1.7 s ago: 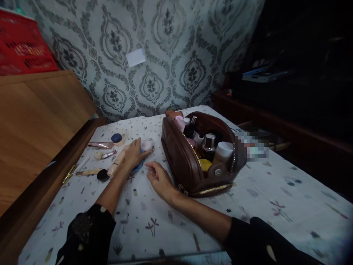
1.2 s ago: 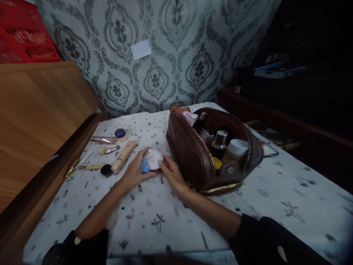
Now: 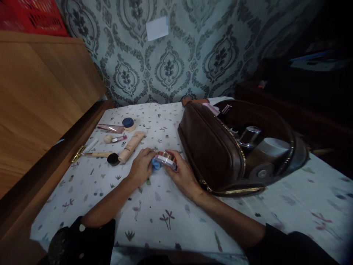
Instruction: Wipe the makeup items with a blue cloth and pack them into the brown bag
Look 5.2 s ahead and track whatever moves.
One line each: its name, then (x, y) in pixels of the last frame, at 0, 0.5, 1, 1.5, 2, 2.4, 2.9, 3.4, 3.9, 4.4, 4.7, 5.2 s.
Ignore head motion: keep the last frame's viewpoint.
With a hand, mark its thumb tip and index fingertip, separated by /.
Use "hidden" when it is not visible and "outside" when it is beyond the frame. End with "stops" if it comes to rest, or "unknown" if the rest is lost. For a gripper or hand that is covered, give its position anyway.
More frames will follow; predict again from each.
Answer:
blue cloth: (156, 163) (155, 156) (155, 156) (151, 158) (156, 155) (155, 155) (156, 155) (160, 161) (156, 160) stops
left hand: (149, 162)/(159, 157) (151, 158)/(164, 150) (149, 157)/(161, 149) (146, 156)/(156, 149) (151, 157)/(163, 152) (151, 158)/(163, 151) (150, 157)/(164, 151) (156, 163)/(168, 153) (157, 158)/(163, 158) (156, 160)/(167, 158) (156, 161)/(167, 154) (155, 161)/(163, 152)
right hand: (166, 164)/(164, 155) (166, 165)/(164, 159) (164, 164)/(163, 160) (164, 165)/(161, 157) (165, 165)/(162, 158) (165, 165)/(163, 162) (166, 164)/(163, 162) (166, 164)/(161, 158) (167, 164)/(165, 161) stops

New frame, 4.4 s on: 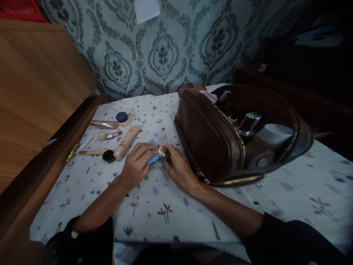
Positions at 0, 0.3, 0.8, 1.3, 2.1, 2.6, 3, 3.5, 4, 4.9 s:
blue cloth: (153, 155) (153, 158) (151, 157) (145, 153) (146, 154) (144, 153) (152, 156) (155, 161) (153, 165) (149, 161)
left hand: (151, 155)/(162, 153) (151, 156)/(161, 148) (149, 156)/(157, 147) (145, 152)/(149, 146) (146, 151)/(150, 146) (142, 146)/(147, 136) (159, 161)/(155, 135) (171, 172)/(160, 142) (165, 159)/(158, 153) (161, 161)/(152, 147)
right hand: (164, 159)/(158, 151) (164, 158)/(158, 152) (165, 160)/(159, 153) (164, 158)/(160, 153) (162, 161)/(155, 149) (158, 158)/(158, 156) (157, 155)/(163, 159) (168, 145)/(155, 147) (162, 151)/(158, 143) (159, 153)/(157, 143)

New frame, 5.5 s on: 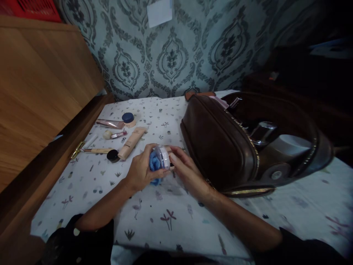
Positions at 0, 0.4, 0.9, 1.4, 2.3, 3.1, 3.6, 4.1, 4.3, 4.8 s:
blue cloth: (155, 163) (153, 165) (155, 162) (154, 162) (158, 167) (157, 164) (151, 177) (145, 164) (151, 154) (152, 157)
round cosmetic jar with pink lid: (164, 158) (164, 155) (167, 157) (166, 155) (170, 164) (168, 161) (165, 159) (164, 157) (169, 156) (165, 155)
left hand: (169, 168)/(158, 147) (167, 167)/(158, 147) (170, 172)/(158, 143) (169, 169)/(158, 142) (169, 176)/(170, 149) (171, 178)/(165, 145) (165, 172)/(167, 144) (153, 147)/(153, 141) (161, 157)/(153, 135) (166, 168)/(159, 140)
right hand: (170, 153)/(164, 147) (167, 159)/(166, 144) (175, 150)/(162, 148) (174, 151)/(163, 143) (173, 151)/(163, 156) (170, 152)/(164, 153) (174, 150)/(164, 153) (165, 159)/(174, 159) (162, 160)/(171, 156) (172, 154)/(168, 141)

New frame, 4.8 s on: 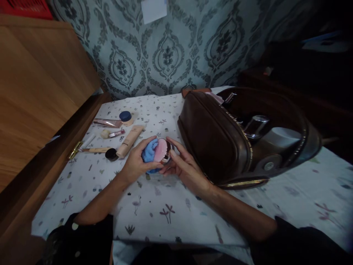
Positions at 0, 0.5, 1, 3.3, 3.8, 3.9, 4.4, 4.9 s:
blue cloth: (149, 154) (151, 158) (152, 163) hidden (147, 175) (149, 175) (156, 174) (176, 185)
round cosmetic jar with pink lid: (163, 151) (169, 149) (161, 158) (175, 148) (177, 152) (177, 152) (174, 153) (212, 157)
left hand: (164, 164)/(156, 137) (161, 155)/(155, 141) (156, 149)/(165, 142) unknown
right hand: (169, 150)/(165, 138) (170, 148)/(167, 144) (157, 170)/(160, 147) (175, 149)/(172, 149) (175, 161)/(175, 154) (175, 161)/(175, 154) (173, 168)/(180, 162) (228, 176)/(217, 162)

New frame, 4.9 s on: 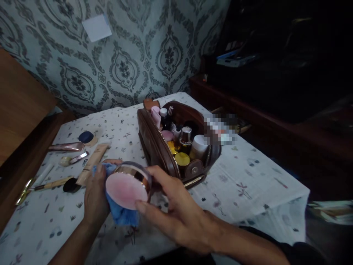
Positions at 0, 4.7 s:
blue cloth: (121, 210) (160, 178)
round cosmetic jar with pink lid: (129, 186) (189, 164)
left hand: (105, 161)/(113, 172) (169, 185)/(187, 174)
right hand: (137, 202)/(135, 188) (214, 171)/(192, 169)

